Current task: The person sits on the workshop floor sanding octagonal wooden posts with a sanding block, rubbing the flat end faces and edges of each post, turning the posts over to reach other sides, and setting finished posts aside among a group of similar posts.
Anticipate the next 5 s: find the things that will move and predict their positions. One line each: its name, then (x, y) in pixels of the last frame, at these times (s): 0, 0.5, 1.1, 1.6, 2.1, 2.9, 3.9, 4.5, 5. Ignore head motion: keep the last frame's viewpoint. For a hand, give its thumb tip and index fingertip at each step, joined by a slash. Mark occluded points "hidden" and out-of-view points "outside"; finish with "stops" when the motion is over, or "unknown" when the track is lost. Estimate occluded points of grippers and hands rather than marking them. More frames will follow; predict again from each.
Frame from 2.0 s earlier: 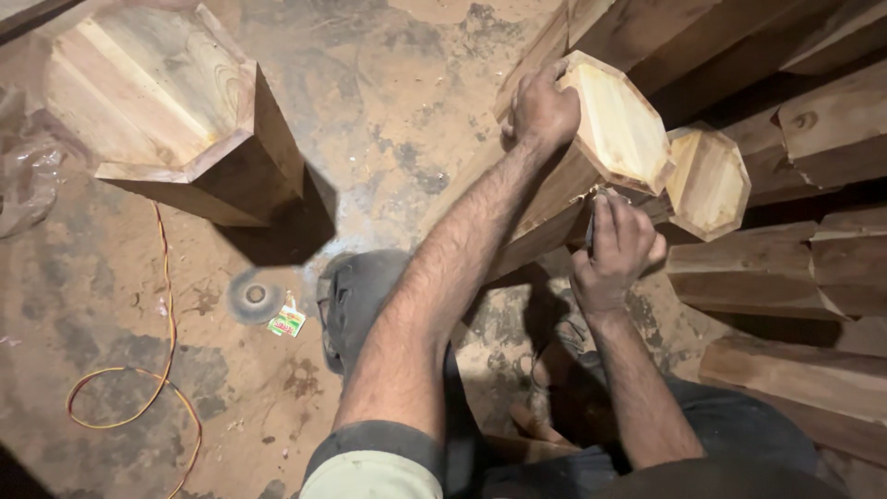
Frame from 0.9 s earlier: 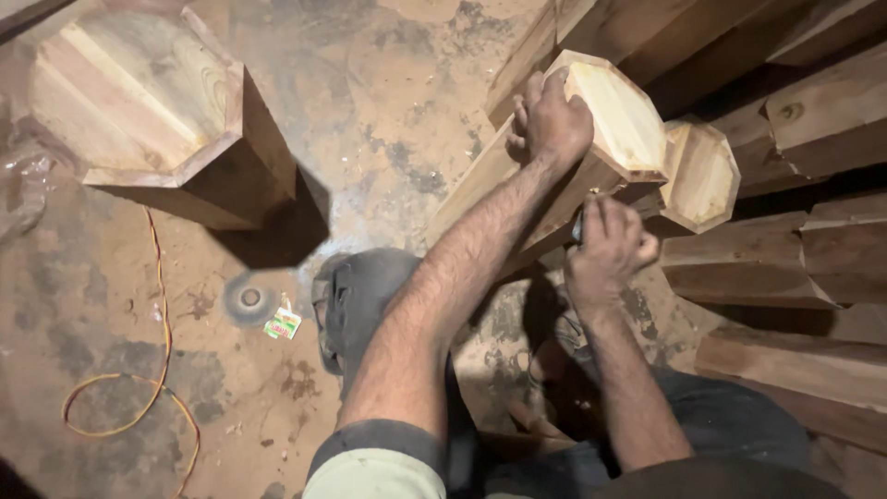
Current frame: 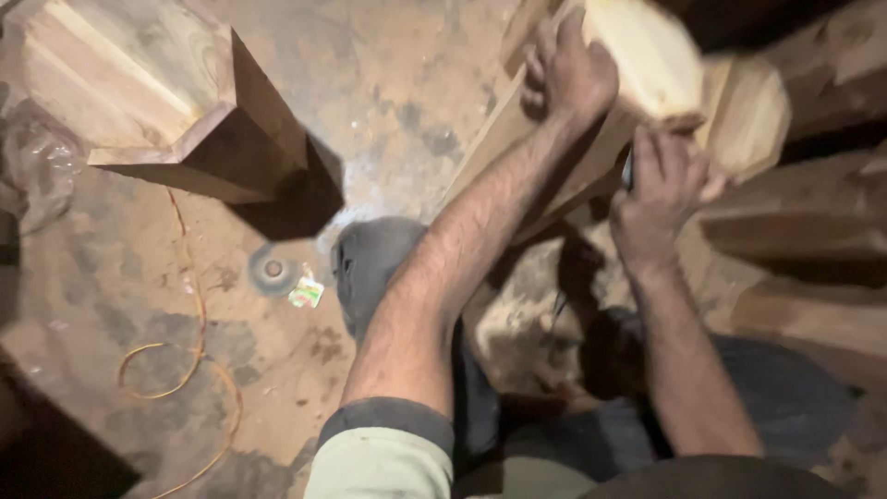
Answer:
octagonal wooden post with pale cream end: (596, 118) (580, 128) (563, 139) (522, 150) (535, 130) (526, 39) hidden (528, 52) (517, 60)
octagonal wooden post with grey-striped end: (818, 330) (818, 330) (818, 330) (818, 330) (818, 330) (818, 330) outside outside (867, 415)
small dark sanding block with tan tip: (632, 166) (636, 181) (704, 217) (686, 208) (563, 160) (758, 246) outside outside outside
right hand: (629, 192)/(639, 144) (636, 209)/(627, 173) (699, 227)/(704, 199) (671, 227)/(671, 202) (553, 169)/(568, 135) (743, 288)/(758, 246) outside outside outside

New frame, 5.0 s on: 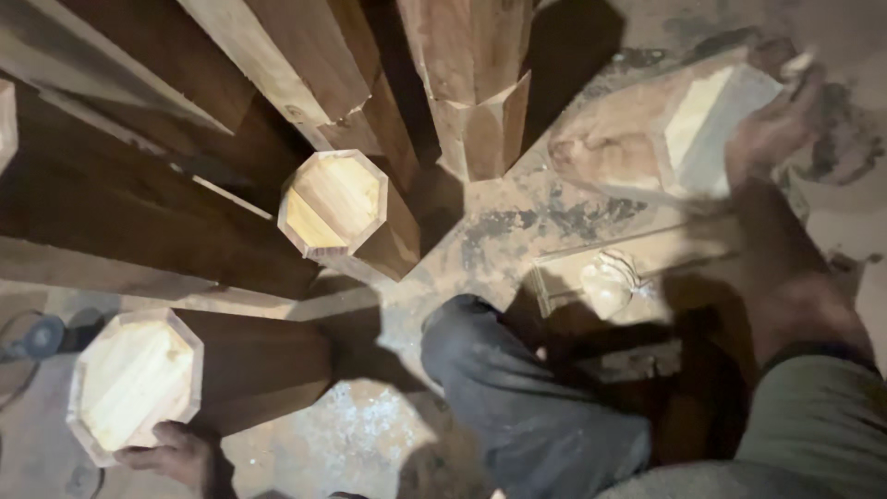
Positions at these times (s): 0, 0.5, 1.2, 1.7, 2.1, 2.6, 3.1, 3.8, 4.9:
octagonal wooden post with pale cream end: (194, 377) (199, 380) (192, 372) (185, 373) (184, 371) (181, 370) (173, 383) stops
octagonal wooden post with grey-striped end: (672, 136) (672, 169) (571, 204) (521, 260) (516, 247) (507, 311) (344, 366) (339, 353) (310, 374)
small dark sanding block with tan tip: (798, 75) (688, 89) (541, 108) (500, 232) (547, 122) (542, 217) (320, 388) (454, 167) (307, 269)
left hand: (160, 421)/(113, 450) (146, 422)/(94, 442) (164, 410)/(119, 439) (187, 389)/(141, 418) (187, 386)/(142, 414) (194, 375)/(138, 398) (303, 415)/(287, 404) (405, 341)/(352, 303) (298, 409)/(262, 403)
right hand: (797, 87)/(810, 56) (790, 90)/(796, 66) (551, 121)/(545, 97) (517, 214)/(510, 194) (551, 136)/(553, 118) (545, 229)/(535, 204) (326, 381)/(295, 371) (447, 160)/(437, 161) (319, 271)/(315, 278)

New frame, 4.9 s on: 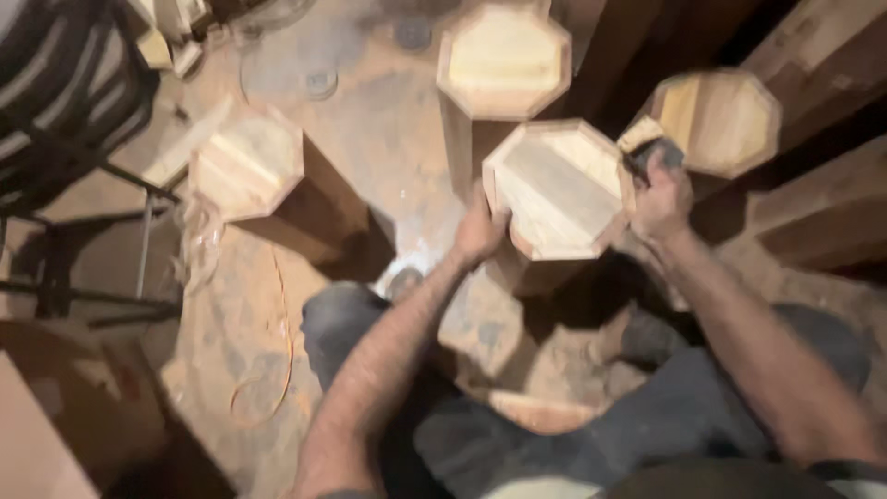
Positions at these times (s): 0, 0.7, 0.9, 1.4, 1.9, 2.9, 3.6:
octagonal wooden post with grey-striped end: (557, 205) (557, 255) (553, 267) (556, 274) (556, 267) (564, 242) (568, 246)
small dark sanding block with tan tip: (650, 148) (796, 201) (782, 196) (741, 214) (717, 215) (634, 297) (715, 299)
left hand: (506, 213)/(487, 181) (586, 329)/(589, 262) (604, 368)/(623, 299) (614, 303)/(624, 237) (535, 188)/(520, 149) (543, 202)/(523, 166) (594, 318)/(607, 231)
right hand: (655, 159)/(642, 160) (818, 215)/(790, 198) (786, 215)/(763, 197) (745, 237)/(724, 223) (726, 220)/(702, 213) (652, 298)/(639, 282) (721, 301)/(722, 286)

